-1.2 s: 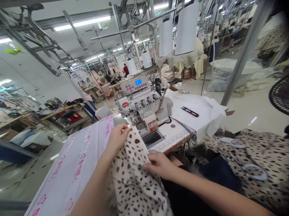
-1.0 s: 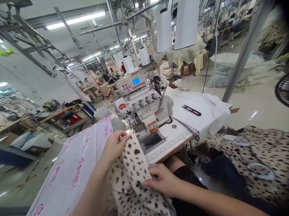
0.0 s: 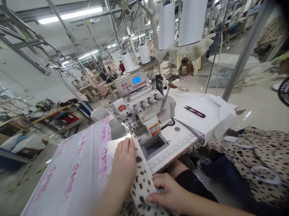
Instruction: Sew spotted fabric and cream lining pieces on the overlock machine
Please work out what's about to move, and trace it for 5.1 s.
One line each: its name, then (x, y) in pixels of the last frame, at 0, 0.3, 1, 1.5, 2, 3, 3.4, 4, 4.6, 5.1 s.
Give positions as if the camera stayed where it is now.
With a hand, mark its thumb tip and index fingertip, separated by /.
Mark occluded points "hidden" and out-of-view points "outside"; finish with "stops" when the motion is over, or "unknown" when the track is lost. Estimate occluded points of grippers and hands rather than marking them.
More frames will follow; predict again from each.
spotted fabric piece: (141, 186) (143, 192) (144, 194) (143, 187) (141, 183) (132, 171) (128, 171) (109, 164) (115, 163) (109, 148)
cream lining piece: (114, 146) (114, 146) (113, 147) (115, 143) hidden hidden hidden hidden (150, 186) (143, 173)
left hand: (129, 150)/(134, 138) (137, 151)/(135, 138) (142, 149)/(137, 136) (142, 144)/(136, 131) (128, 141)/(130, 139) (119, 123)/(122, 120) unknown
right hand: (146, 202)/(149, 201) (146, 199)/(151, 201) (149, 195)/(157, 197) (150, 180)/(157, 183) (154, 181)/(167, 179) (146, 168)/(160, 168) (137, 155)/(145, 156) (138, 187)/(138, 184) (149, 205)/(145, 194) (156, 199)/(151, 171)

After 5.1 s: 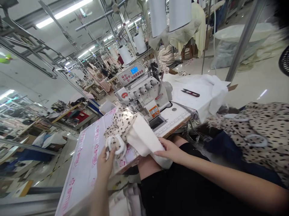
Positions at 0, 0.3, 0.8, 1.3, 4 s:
spotted fabric piece: (119, 127) (118, 134) (130, 142) (132, 143) hidden
cream lining piece: (145, 139) (141, 143) (155, 153) (160, 162) hidden
left hand: (115, 147)/(113, 145) (102, 160)/(105, 156) (144, 180)/(151, 169) (155, 184)/(155, 174) unknown
right hand: (155, 153)/(152, 139) (143, 162)/(140, 155) (155, 166)/(152, 164) (167, 184)/(170, 184) unknown

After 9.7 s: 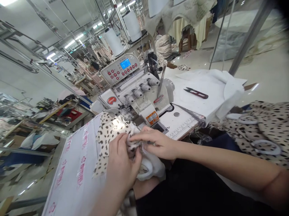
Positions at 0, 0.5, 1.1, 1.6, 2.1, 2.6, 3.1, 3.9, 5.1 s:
spotted fabric piece: (110, 141) (108, 137) (109, 130) (107, 139) (106, 140) (104, 138) (108, 139) (109, 138) (112, 136)
cream lining piece: (154, 165) (146, 152) (142, 152) (147, 160) (148, 164) (147, 163) (150, 164) (145, 156) (146, 171)
left hand: (137, 148)/(129, 135) (128, 137)/(127, 130) (123, 139)/(129, 130) (126, 147)/(133, 132) (129, 142)/(133, 131) (129, 136)/(128, 128) (135, 138)/(135, 135) (121, 162)/(117, 157) (126, 154)/(126, 140)
right hand: (146, 146)/(130, 142) (139, 144)/(142, 143) (140, 149)/(144, 148) (141, 151)/(149, 150) (140, 146)/(146, 148) (136, 140)/(145, 142) (139, 147)/(146, 149) (144, 155)/(144, 155) (137, 161)/(137, 167)

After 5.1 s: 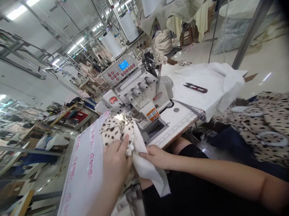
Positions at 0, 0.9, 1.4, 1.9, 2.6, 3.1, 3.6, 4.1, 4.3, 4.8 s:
spotted fabric piece: (115, 132) (111, 132) (113, 132) (109, 132) (108, 132) (110, 135) (108, 133) (111, 138) (123, 146) (137, 152)
cream lining piece: (148, 163) (149, 157) (150, 157) (148, 154) (148, 154) (151, 157) (148, 153) (142, 148) (155, 158) hidden
left hand: (128, 148)/(128, 136) (128, 136)/(131, 126) (128, 136)/(132, 127) (127, 136)/(131, 125) (132, 131)/(131, 131) (135, 135)/(137, 130) (130, 129)/(131, 125) (115, 168)/(115, 162) (154, 174)/(155, 171) (127, 132)/(126, 126)
right hand: (139, 154)/(140, 160) (139, 143)/(144, 148) (140, 143)/(143, 147) (140, 141)/(149, 145) (137, 136)/(143, 141) (140, 140)/(147, 145) (136, 135)/(144, 138) (148, 147)/(143, 134) (147, 147)/(146, 152) (146, 152)/(148, 158)

